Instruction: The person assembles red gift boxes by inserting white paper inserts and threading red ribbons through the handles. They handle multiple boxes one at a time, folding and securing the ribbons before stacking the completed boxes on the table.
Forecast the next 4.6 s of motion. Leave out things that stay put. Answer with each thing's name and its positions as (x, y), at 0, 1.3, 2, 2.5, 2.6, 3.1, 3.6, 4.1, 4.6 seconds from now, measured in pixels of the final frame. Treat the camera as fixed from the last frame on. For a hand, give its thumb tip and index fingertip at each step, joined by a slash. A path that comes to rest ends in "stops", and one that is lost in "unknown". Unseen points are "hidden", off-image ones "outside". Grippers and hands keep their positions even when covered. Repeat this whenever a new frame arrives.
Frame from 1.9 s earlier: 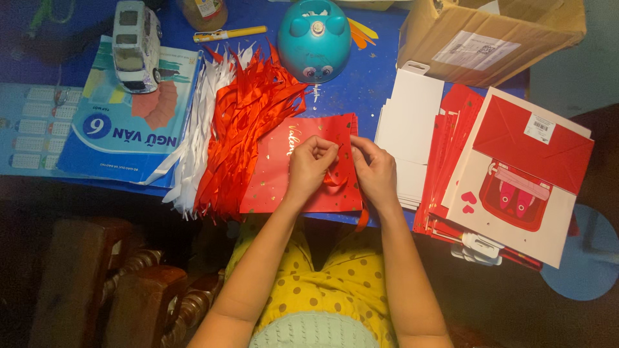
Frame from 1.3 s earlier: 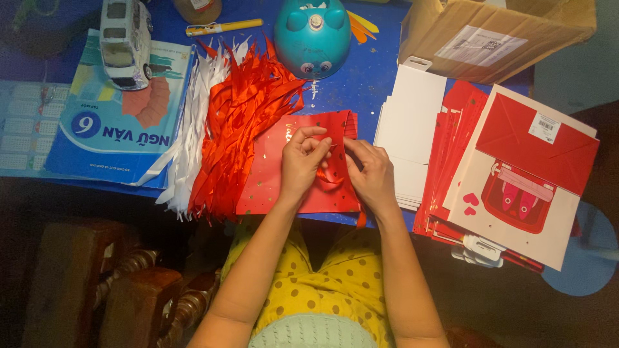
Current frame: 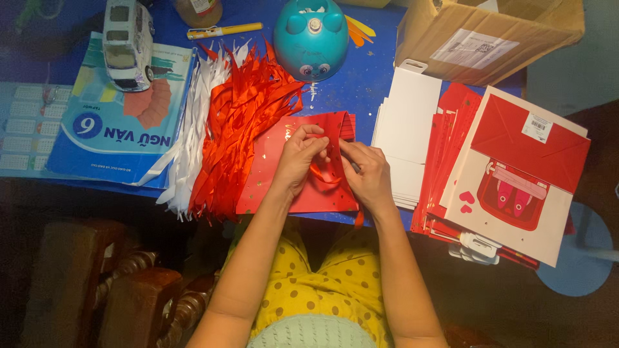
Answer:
red Valentine's gift bag with gold hearts: (298, 164) (300, 163) (299, 165) (302, 167) (299, 167) (312, 165) (316, 167) (314, 169) (320, 154)
red ribbon handle: (325, 176) (334, 168) (350, 154) (346, 162) (346, 162) (349, 168) (382, 170) (381, 169) (379, 150)
left hand: (328, 137)/(324, 129) (332, 148)/(330, 138) (341, 161)/(338, 151) (317, 147)/(317, 139) (310, 148)/(310, 141) (279, 130)/(279, 115) (235, 111)/(236, 96) (235, 137)/(262, 123) (252, 132)/(272, 121)
right hand: (340, 157)/(339, 140) (365, 142)/(362, 141) (392, 139)/(386, 137) (361, 156)/(369, 141) (358, 158)/(364, 143) (356, 166)/(350, 164) (388, 164)/(381, 165) (389, 163)/(386, 140) (389, 183)/(393, 168)

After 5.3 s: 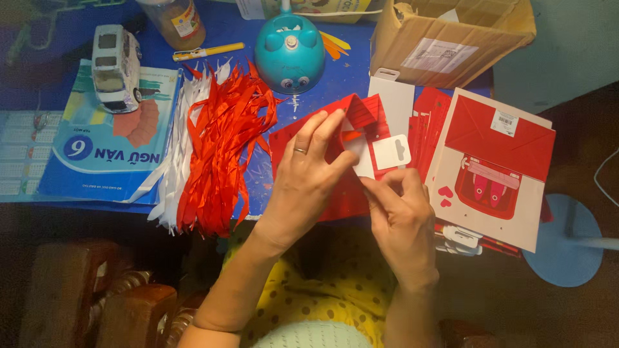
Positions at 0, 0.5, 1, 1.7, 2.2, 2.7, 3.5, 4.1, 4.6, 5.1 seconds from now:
red Valentine's gift bag with gold hearts: (334, 155) (312, 123) (304, 156) (316, 152) (318, 146) (325, 146) (318, 154) stops
red ribbon handle: (352, 136) (377, 147) hidden hidden hidden hidden hidden hidden hidden hidden
red ribbon handle: hidden hidden hidden hidden hidden hidden (326, 195) (335, 228) (344, 199) (325, 202)
left hand: (339, 170)/(352, 153) (350, 203)/(355, 206) (327, 211)/(316, 165) (319, 191)/(324, 176) (330, 193)/(322, 183) (333, 188)/(323, 181) (324, 189)/(324, 185) (317, 188)/(327, 179) (312, 192)/(325, 179) (315, 185)/(322, 174)
right hand: (367, 192)/(366, 177) (348, 185)/(342, 166) (338, 203)/(332, 187) (329, 193)/(332, 192) (295, 169)/(289, 162) (274, 150)/(261, 140) (362, 225)/(354, 220) (338, 189)/(338, 184) (331, 191)/(333, 187) (327, 191)/(331, 187)

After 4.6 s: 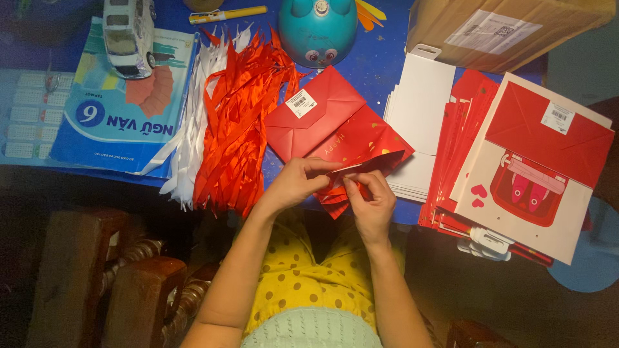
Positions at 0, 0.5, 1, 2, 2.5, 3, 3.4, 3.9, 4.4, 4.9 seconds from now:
red Valentine's gift bag with gold hearts: (337, 135) (336, 136) (337, 138) (333, 147) (334, 148) (332, 148) (333, 146) (332, 147) stops
red ribbon handle: (360, 190) (339, 192) (338, 198) (329, 169) (334, 165) (328, 169) (333, 164) (336, 186) (345, 183) (344, 181)
left hand: (326, 180)/(341, 167) (329, 172)/(338, 161) (338, 180)/(336, 177) (313, 117)/(320, 109) (315, 114)/(326, 103) (331, 122)/(340, 115) (328, 118)/(330, 118) (358, 147)/(365, 147) (366, 167)/(359, 155) (363, 153)/(356, 154)
right hand: (346, 180)/(349, 177) (342, 180)/(346, 176) (356, 189)/(395, 168) (357, 194)/(349, 178) (355, 193)/(346, 187) (355, 197)/(341, 188) (356, 199)/(346, 200) (363, 187)/(416, 165) (366, 188)/(406, 162) (384, 188)/(400, 174)

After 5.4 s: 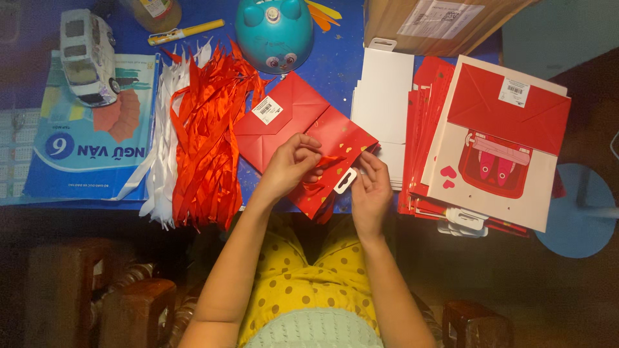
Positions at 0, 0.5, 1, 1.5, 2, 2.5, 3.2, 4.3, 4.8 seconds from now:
red Valentine's gift bag with gold hearts: (308, 141) (308, 140) (310, 142) (309, 139) (312, 137) (317, 137) (317, 137) (322, 139) (318, 133)
red ribbon handle: (324, 166) (329, 163) (328, 166) (339, 172) (336, 160) (334, 159) (339, 156) (358, 161) (344, 152)
left hand: (315, 156)/(317, 149) (328, 155)/(329, 150) (321, 149)/(323, 150) (337, 206)/(328, 159) (318, 169)/(317, 164) (314, 182)/(315, 174) (325, 177)/(326, 170) (342, 200)/(330, 174) (324, 177)/(327, 164)
right hand: (356, 172)/(363, 155) (348, 165)/(347, 159) (366, 164)/(366, 163) (402, 177)/(401, 173) (344, 206)/(330, 193) (329, 183)/(330, 176) (352, 188)/(351, 183) (375, 168)/(388, 147) (372, 174)/(377, 157)

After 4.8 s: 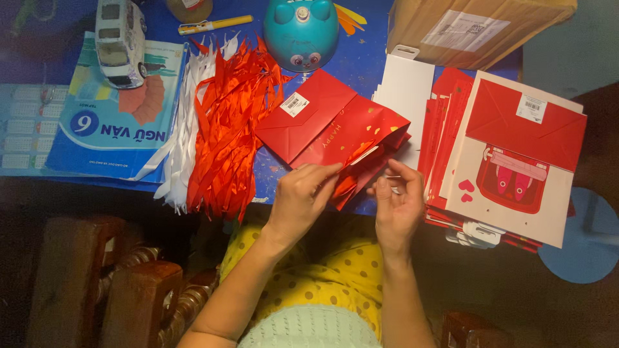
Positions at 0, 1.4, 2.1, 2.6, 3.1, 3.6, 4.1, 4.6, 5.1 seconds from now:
red Valentine's gift bag with gold hearts: (332, 133) (338, 143) (378, 145) (378, 143) (364, 143) (352, 165) (339, 155) (289, 128) (130, 126)
red ribbon handle: (356, 155) (360, 165) (384, 193) (384, 183) (367, 208) (342, 234) hidden hidden hidden
left hand: (335, 178)/(338, 165) (330, 198)/(336, 195) (327, 189)/(325, 174) (328, 180)/(310, 142) (290, 137)/(304, 126) (296, 152)/(297, 129) (360, 212)/(333, 142) (319, 195)/(339, 152) (182, 191)/(163, 138)
right hand: (382, 179)/(388, 163) (410, 162)/(410, 138) (424, 184)/(456, 160) (411, 176)/(438, 151) (397, 204)/(415, 179) (413, 170)/(415, 142) (380, 159)/(381, 143) (353, 135)/(351, 117) (205, 117)/(199, 103)

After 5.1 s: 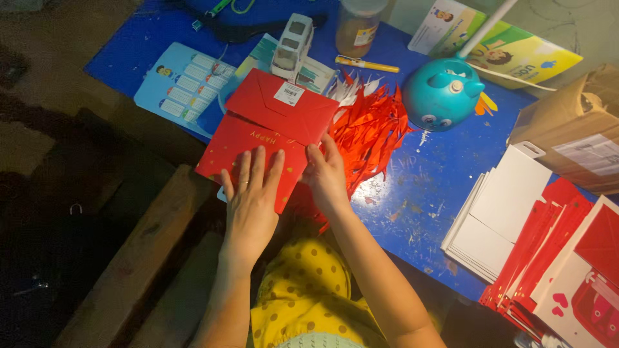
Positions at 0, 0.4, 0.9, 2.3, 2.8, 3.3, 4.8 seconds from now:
red Valentine's gift bag with gold hearts: (269, 138) (247, 122) (248, 111) (244, 147) stops
cream gift bag with sardine tin picture: (592, 285) (592, 285) (592, 285) (554, 302) (566, 308) (576, 297) (416, 223)
left hand: (267, 202)/(278, 152) (256, 176)/(261, 132) (254, 165)/(261, 130) (481, 346)/(513, 327) (511, 343)/(506, 322) (515, 327)/(555, 328) (429, 297)/(452, 293)
right hand: (313, 146)/(311, 131) (290, 128)/(284, 119) (297, 163)/(296, 139) outside outside outside (382, 226)/(386, 223)

